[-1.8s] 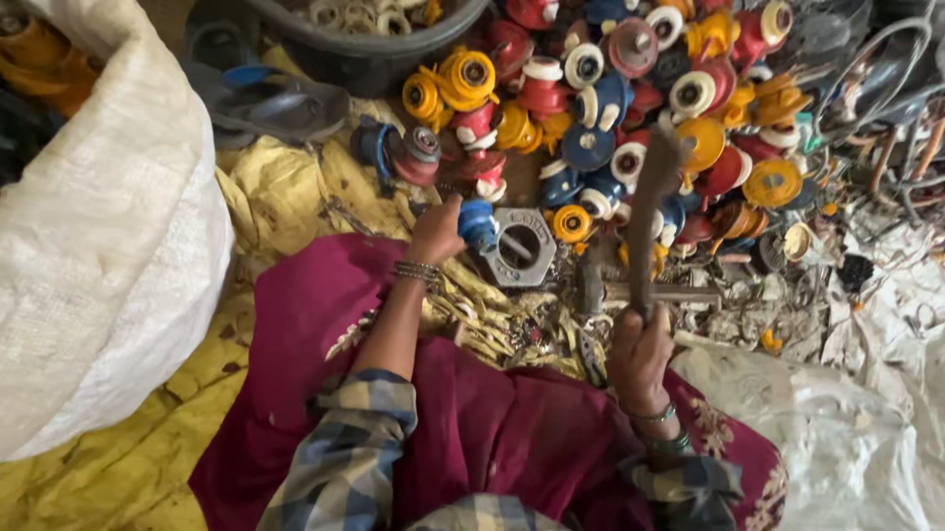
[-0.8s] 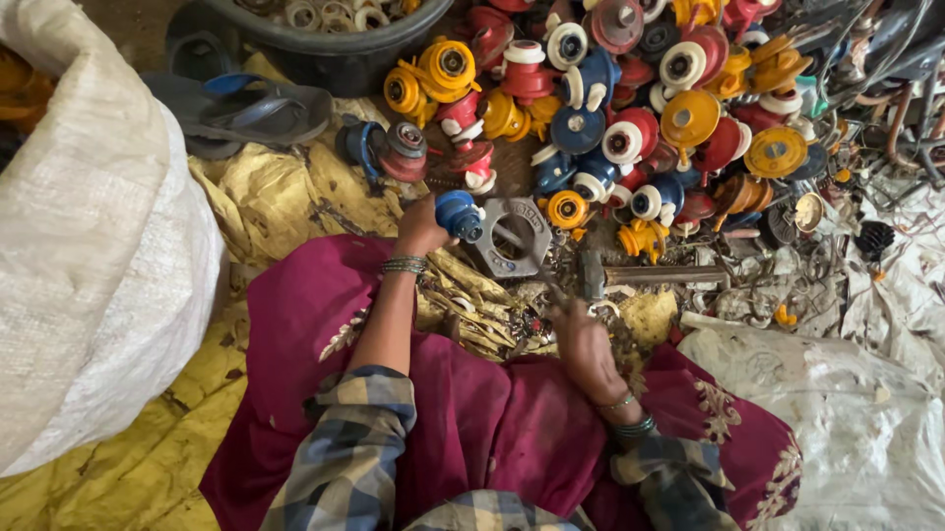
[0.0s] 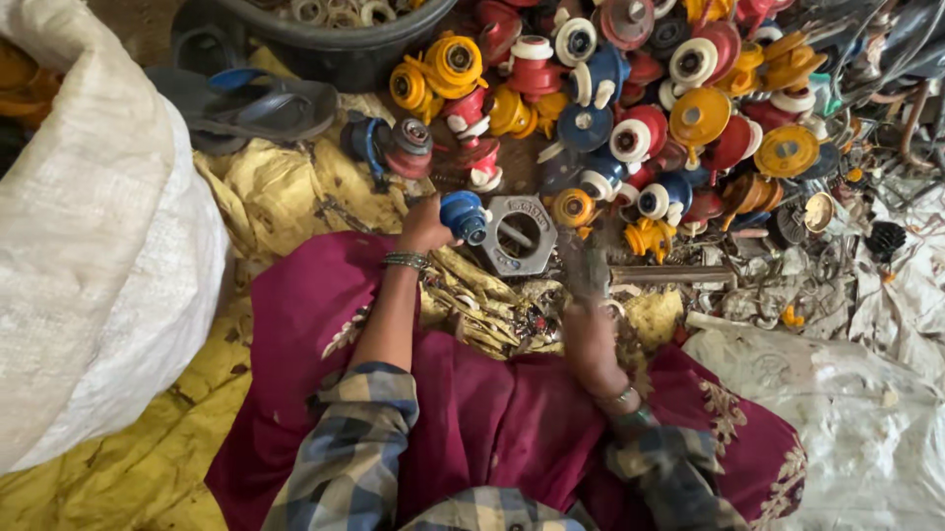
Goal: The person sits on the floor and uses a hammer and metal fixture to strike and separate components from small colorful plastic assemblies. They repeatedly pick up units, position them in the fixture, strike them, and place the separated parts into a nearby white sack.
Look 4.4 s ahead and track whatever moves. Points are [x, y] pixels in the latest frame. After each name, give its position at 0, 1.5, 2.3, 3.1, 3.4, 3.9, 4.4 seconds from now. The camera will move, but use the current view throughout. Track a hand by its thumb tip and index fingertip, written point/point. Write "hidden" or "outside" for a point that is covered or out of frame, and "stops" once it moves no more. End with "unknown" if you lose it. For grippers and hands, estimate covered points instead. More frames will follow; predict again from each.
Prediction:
blue gas regulator: [464, 215] [470, 240] [479, 244] [471, 244] [485, 247] [481, 235] [508, 226]
long flat metal bar: [579, 265] [540, 238] hidden [554, 223] [548, 236] [562, 236] [660, 311]
left hand: [456, 245]/[441, 208] [469, 247]/[467, 233] [472, 254]/[462, 258] [467, 255]/[452, 254] [484, 279]/[463, 218] [488, 254]/[477, 219] [496, 234]/[502, 256]
right hand: [573, 312]/[573, 309] [548, 302]/[557, 306] [556, 299]/[557, 296] [551, 298]/[556, 299] [550, 295]/[553, 305] [561, 290]/[556, 303] [639, 301]/[639, 307]

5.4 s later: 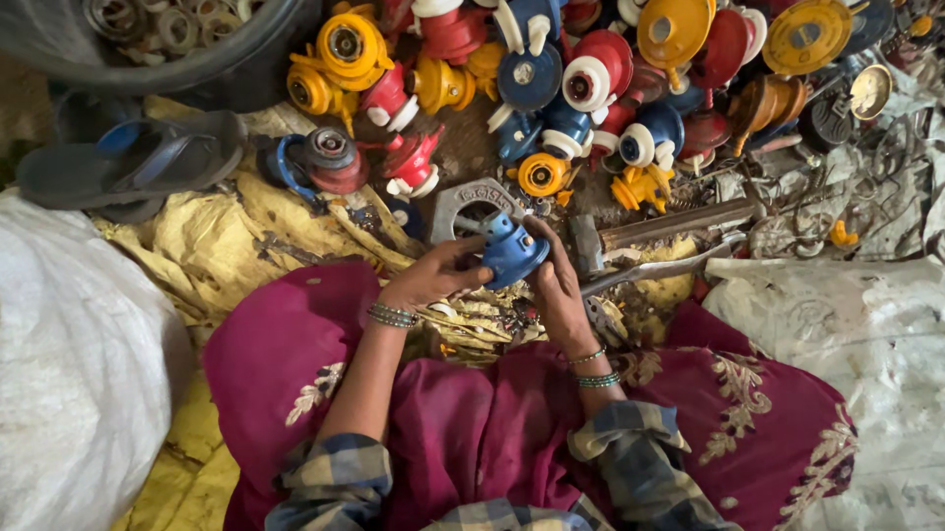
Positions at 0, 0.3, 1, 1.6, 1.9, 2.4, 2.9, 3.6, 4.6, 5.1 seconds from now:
blue gas regulator: [511, 251] [515, 254] [554, 243] [549, 256] [552, 256] [535, 254] [531, 266] [532, 250] stops
small blue plastic piece: [405, 215] [405, 215] [405, 215] [405, 215] [397, 206] [218, 306] hidden hidden hidden hidden
left hand: [490, 276]/[502, 244] [495, 285]/[505, 248] [335, 187]/[330, 179] [404, 223]/[394, 217] [400, 210]/[398, 210] [210, 317]/[217, 279] outside [392, 208]/[395, 213] [324, 195]/[307, 178] [325, 198]/[324, 204]
right hand: [544, 264]/[532, 217] [524, 286]/[544, 211] [574, 241]/[558, 232] [576, 248]/[561, 244] [579, 249]/[560, 246] [512, 286]/[541, 246] [527, 263]/[524, 246] [549, 242]/[535, 238] [548, 245]/[533, 243] [547, 246]/[535, 245]

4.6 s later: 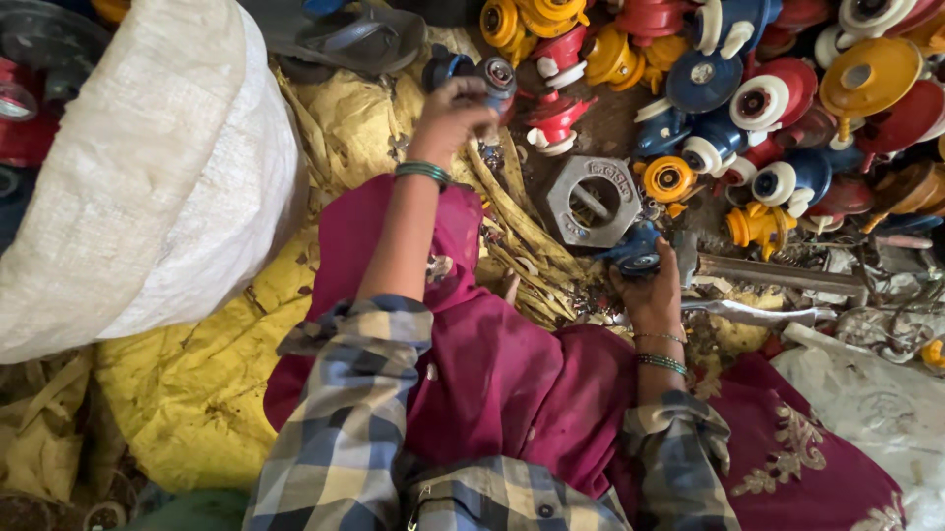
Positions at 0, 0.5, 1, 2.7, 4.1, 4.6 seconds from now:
blue gas regulator: [636, 249] [635, 249] [627, 254] [626, 212] [646, 231] [646, 231]
left hand: [498, 111]/[486, 93] [479, 124]/[473, 130] [480, 139]/[481, 136] [114, 78]/[45, 69] [513, 206]/[511, 211] [506, 200]/[504, 203]
right hand: [663, 240]/[645, 237] [661, 242]/[644, 241] [634, 263]/[640, 252] [596, 224]/[598, 207] [584, 224]/[586, 218] [604, 227]/[607, 223]

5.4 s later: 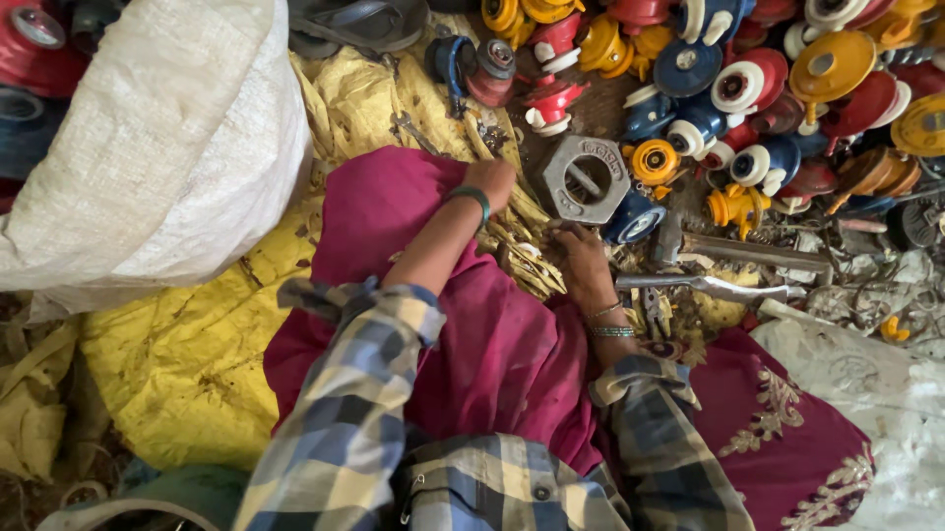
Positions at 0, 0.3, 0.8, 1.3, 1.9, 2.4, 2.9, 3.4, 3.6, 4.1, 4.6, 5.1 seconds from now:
left hand: [504, 181]/[505, 182] [525, 209]/[524, 202] [503, 192]/[502, 196] [507, 198]/[506, 201] [520, 191]/[517, 194] [514, 199]/[512, 201] [556, 219]/[567, 212] [544, 178]/[535, 184] [531, 186]/[530, 192] [533, 193]/[527, 196] [629, 174]/[625, 173] [631, 182]/[633, 177]
right hand: [558, 230]/[551, 224] [555, 230]/[538, 232] [560, 227]/[551, 228] [558, 226]/[548, 226] [559, 223]/[543, 223] [556, 225]/[545, 223] [545, 242]/[537, 240] [536, 205]/[535, 197] [437, 101]/[421, 60] [619, 147]/[627, 110] [684, 256]/[710, 229] [630, 248]/[675, 201]

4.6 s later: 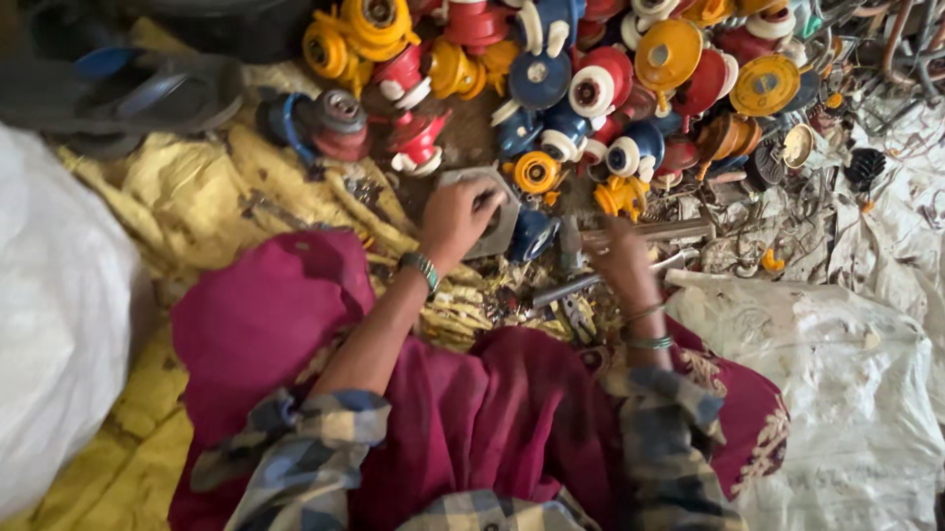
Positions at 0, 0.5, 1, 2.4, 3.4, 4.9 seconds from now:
blue gas regulator: [533, 235] [538, 226] [529, 227] [450, 209] [447, 196] [443, 200]
hammer: [635, 235] [635, 235] [635, 235] [628, 245] [509, 222] [655, 278]
left hand: [505, 193]/[501, 191] [509, 197]/[510, 191] [509, 200]/[516, 212] [424, 171]/[421, 198] [412, 159]/[413, 188] [417, 161]/[417, 188]
right hand: [579, 243]/[594, 211] [529, 252]/[556, 195] [556, 225]/[553, 200] [627, 254]/[638, 231] [509, 257]/[512, 260] [575, 237]/[574, 231]

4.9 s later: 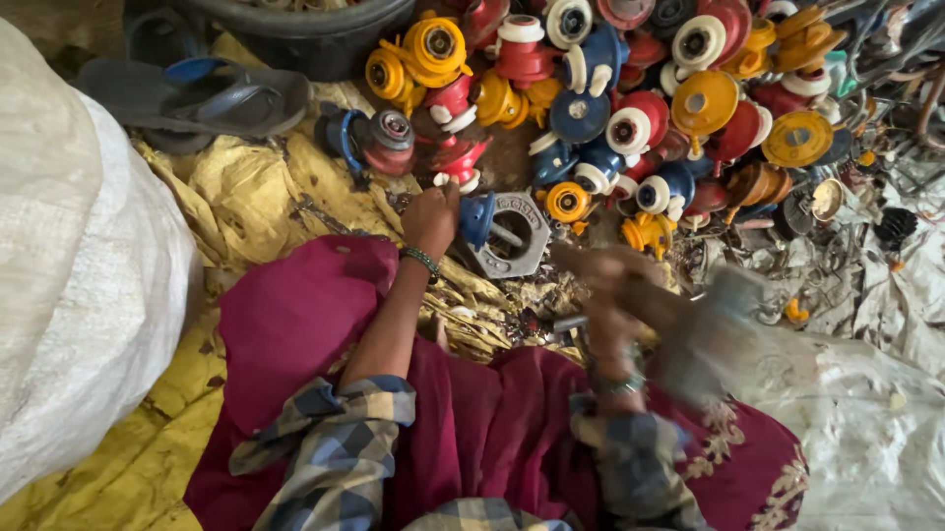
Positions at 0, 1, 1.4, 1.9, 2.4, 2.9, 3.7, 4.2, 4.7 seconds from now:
hammer: [672, 317] [608, 224] [572, 231] [561, 230] [551, 238] [537, 247] [639, 218] [574, 238] [608, 283]
right hand: [597, 269]/[597, 263] [574, 262]/[592, 253] [559, 273]/[572, 260] [550, 266]/[560, 263] [534, 265]/[548, 258] [528, 269]/[544, 271] [602, 255]/[608, 235] [563, 270]/[569, 272] [568, 302]/[568, 289]

